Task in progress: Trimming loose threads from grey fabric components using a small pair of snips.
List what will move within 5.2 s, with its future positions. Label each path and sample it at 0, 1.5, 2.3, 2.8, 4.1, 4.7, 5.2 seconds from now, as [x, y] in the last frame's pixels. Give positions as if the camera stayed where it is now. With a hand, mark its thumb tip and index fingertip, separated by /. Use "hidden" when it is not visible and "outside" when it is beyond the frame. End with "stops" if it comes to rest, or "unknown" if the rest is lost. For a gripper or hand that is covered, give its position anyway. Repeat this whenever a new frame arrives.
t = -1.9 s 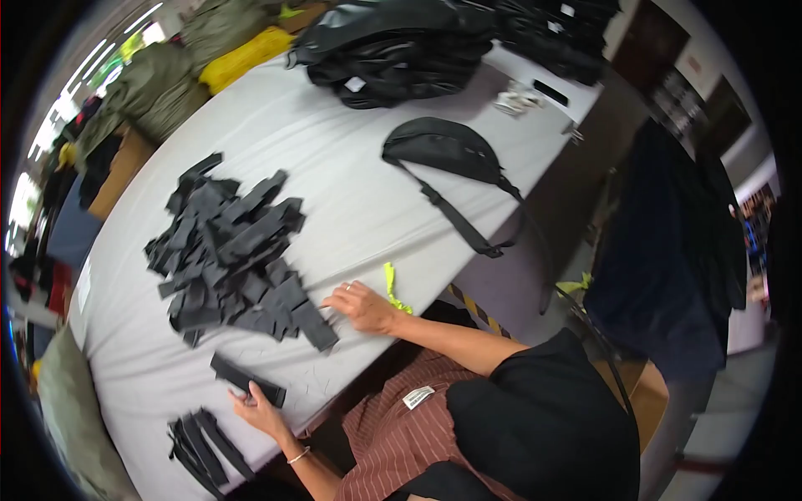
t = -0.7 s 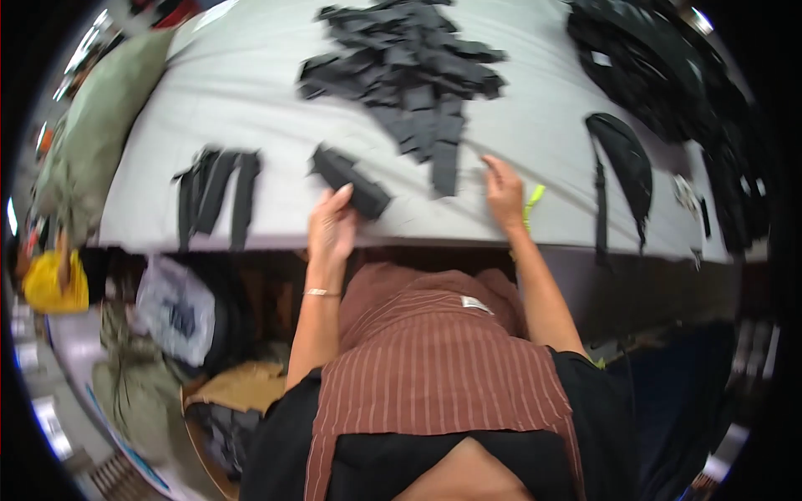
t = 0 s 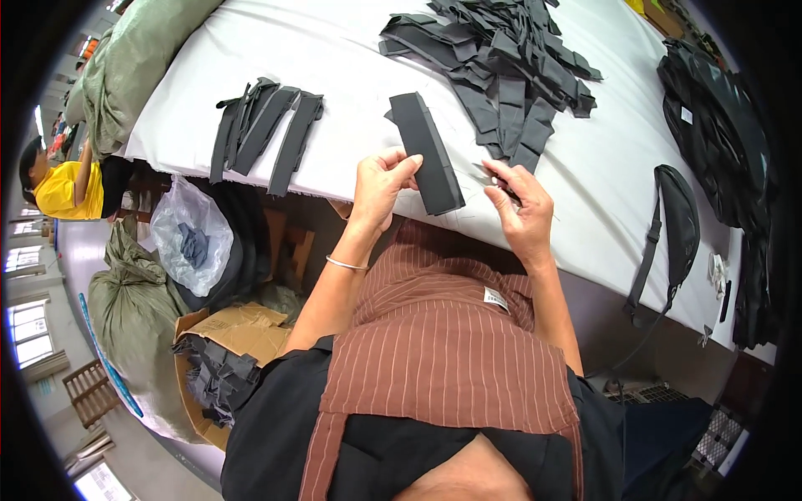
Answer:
grey fabric strap piece: [427, 153] [471, 192] [450, 168] [455, 168] [471, 180] [472, 162] [471, 159]
thread snips with yellow-green ribbon: [503, 185] [500, 164] [488, 212] [490, 214] [547, 159] [513, 156] [516, 138]
left hand: [418, 158]/[423, 165] [464, 196]/[478, 162] [447, 162]/[438, 151] [450, 165]/[444, 150] [471, 173]/[474, 162] [461, 160]/[447, 143] [456, 180]/[452, 157]
right hand: [487, 186]/[490, 163] [491, 162]/[498, 154] [479, 215]/[485, 204] [486, 214]/[489, 205] [513, 168]/[521, 147] [489, 153]/[496, 152] [489, 136]/[497, 151]

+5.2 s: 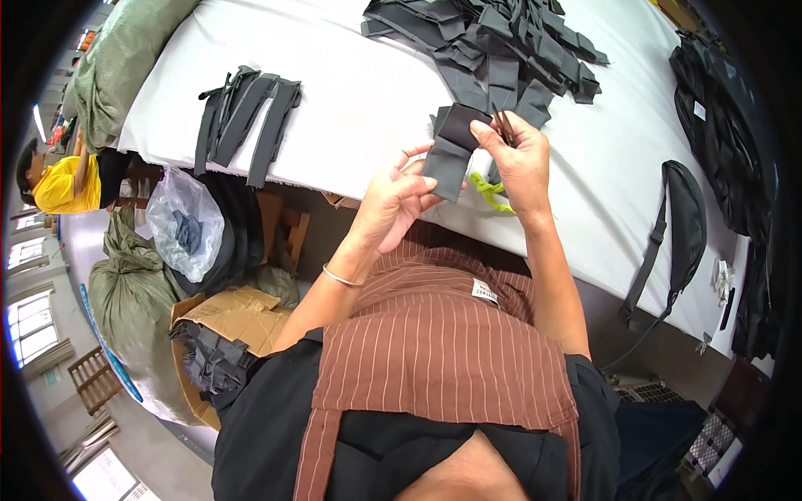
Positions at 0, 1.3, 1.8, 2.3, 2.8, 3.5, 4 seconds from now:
grey fabric strap piece: [452, 150] [445, 144] [446, 140] [478, 161] [477, 165] [453, 155] [459, 172]
thread snips with yellow-green ribbon: [504, 128] [484, 204] [480, 209] [534, 151] [541, 145] [502, 152] [544, 136]
left hand: [433, 174]/[434, 147] [441, 154]/[427, 150] [442, 151]/[429, 150] [474, 190]/[470, 150] [440, 200]/[459, 201] [441, 169]/[419, 190] [440, 186]/[440, 174]
right hand: [473, 125]/[483, 141] [476, 209]/[485, 198] [459, 212]/[471, 199] [506, 147]/[507, 157] [515, 141]/[520, 165] [475, 146]/[480, 163] [513, 133]/[516, 154]

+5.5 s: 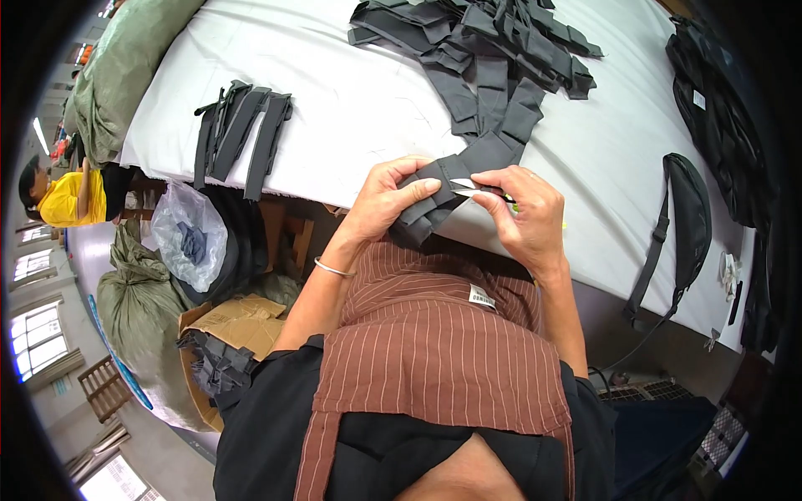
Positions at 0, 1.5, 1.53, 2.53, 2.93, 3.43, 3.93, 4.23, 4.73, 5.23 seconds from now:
grey fabric strap piece: [445, 188] [429, 146] [430, 147] [443, 151] [442, 152] [435, 148] [445, 153] [446, 154] [469, 167] [474, 168]
thread snips with yellow-green ribbon: [482, 190] [483, 172] [484, 173] [471, 182] [479, 176] [474, 182] [460, 194] [473, 194] [527, 147] [523, 136]
left hand: [436, 184]/[445, 173] [433, 192]/[422, 188] [433, 192]/[422, 189] [426, 188]/[416, 187] [423, 183]/[419, 178] [407, 168]/[417, 174] [423, 183]/[421, 187] [422, 178]/[424, 149] [453, 209]/[463, 161] [468, 186]/[473, 140]
right hand: [477, 193]/[484, 181] [462, 169]/[467, 168] [462, 168]/[467, 167] [460, 186]/[461, 172] [469, 176]/[472, 166] [457, 186]/[459, 168] [448, 198]/[450, 181] [443, 209]/[453, 188] [494, 145]/[497, 157] [492, 127]/[502, 139]

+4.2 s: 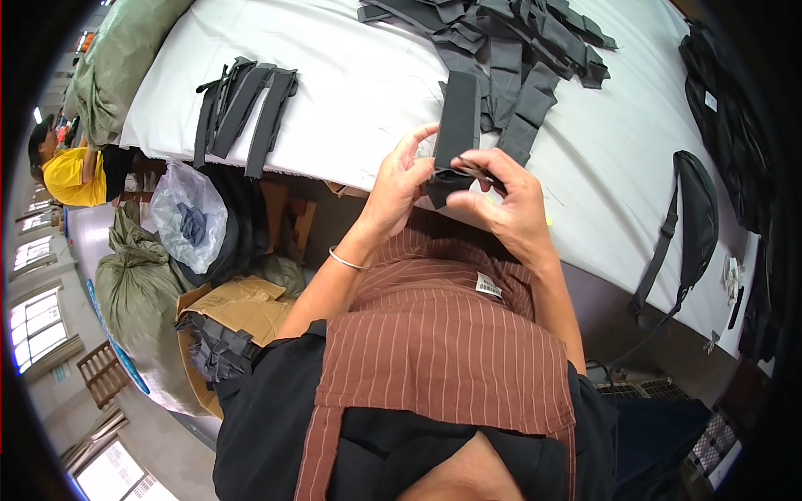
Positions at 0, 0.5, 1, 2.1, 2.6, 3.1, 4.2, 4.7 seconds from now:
grey fabric strap piece: [457, 135] [483, 148] [489, 149] [436, 201] [434, 205] stops
thread snips with yellow-green ribbon: [485, 177] [542, 132] [539, 119] [475, 186] [469, 192] [469, 189] [470, 204] [461, 197]
left hand: [433, 158]/[435, 129] [465, 191]/[476, 143] [482, 167]/[489, 120] [443, 133]/[448, 138] [440, 136]/[445, 142] [441, 138]/[445, 146] [436, 137]/[445, 140] [427, 134]/[435, 140]
right hand: [454, 190]/[464, 170] [509, 127]/[511, 139] [509, 108]/[517, 121] [475, 194]/[479, 179] [462, 196]/[473, 189] [462, 193]/[471, 184] [451, 203]/[435, 178] [457, 202]/[455, 185]

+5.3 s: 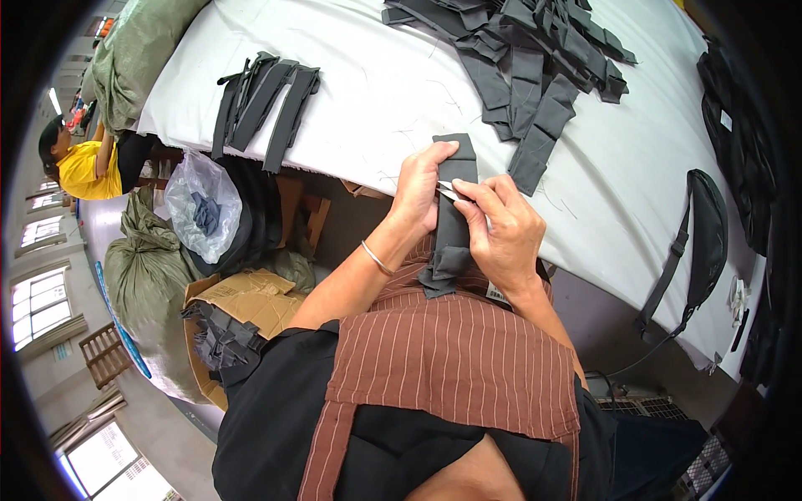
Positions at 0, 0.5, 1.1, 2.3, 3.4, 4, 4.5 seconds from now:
grey fabric strap piece: [451, 219] [453, 216] [453, 217] [450, 217] [470, 144] [450, 142] [449, 149]
thread snips with yellow-green ribbon: [460, 198] [500, 189] [505, 202] [484, 204] [490, 209] [479, 217] [488, 213]
left hand: [450, 143]/[457, 150] [448, 141]/[459, 150] [452, 144]/[462, 151] [447, 141]/[458, 149] [439, 162]/[446, 145] [450, 139]/[439, 131] [452, 137]/[446, 137]
right hand: [464, 201]/[462, 186] [489, 189]/[493, 172] [484, 207]/[472, 190] [478, 202]/[482, 191] [485, 211]/[473, 197] [487, 219]/[480, 206] [504, 215]/[492, 203]

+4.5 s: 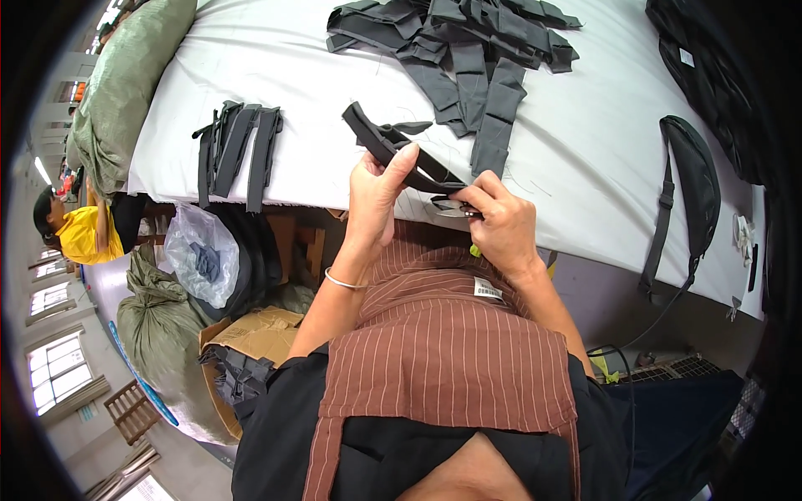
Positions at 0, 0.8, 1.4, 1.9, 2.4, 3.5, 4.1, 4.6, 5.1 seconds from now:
grey fabric strap piece: [407, 158] [395, 151] [405, 155] [408, 158] [409, 143] [437, 195] [438, 203] [439, 213] [452, 209]
thread snips with yellow-green ribbon: [461, 210] [477, 185] [458, 170] [451, 172] [482, 172] [497, 156] [512, 146] [463, 223] [456, 240]
left hand: [404, 145]/[402, 147] [426, 176]/[412, 143] [435, 187]/[417, 149] [441, 191]/[425, 164] [422, 164]/[416, 143] [436, 182]/[433, 171] [445, 193]/[437, 161] [433, 184]/[438, 186] [440, 183]/[453, 181]
right hand: [477, 209]/[461, 199] [465, 185]/[469, 174] [453, 178]/[459, 167] [452, 174]/[457, 169] [474, 172]/[472, 163] [490, 157]/[489, 147] [483, 145]/[487, 136] [470, 207]/[462, 196] [463, 227]/[457, 218]

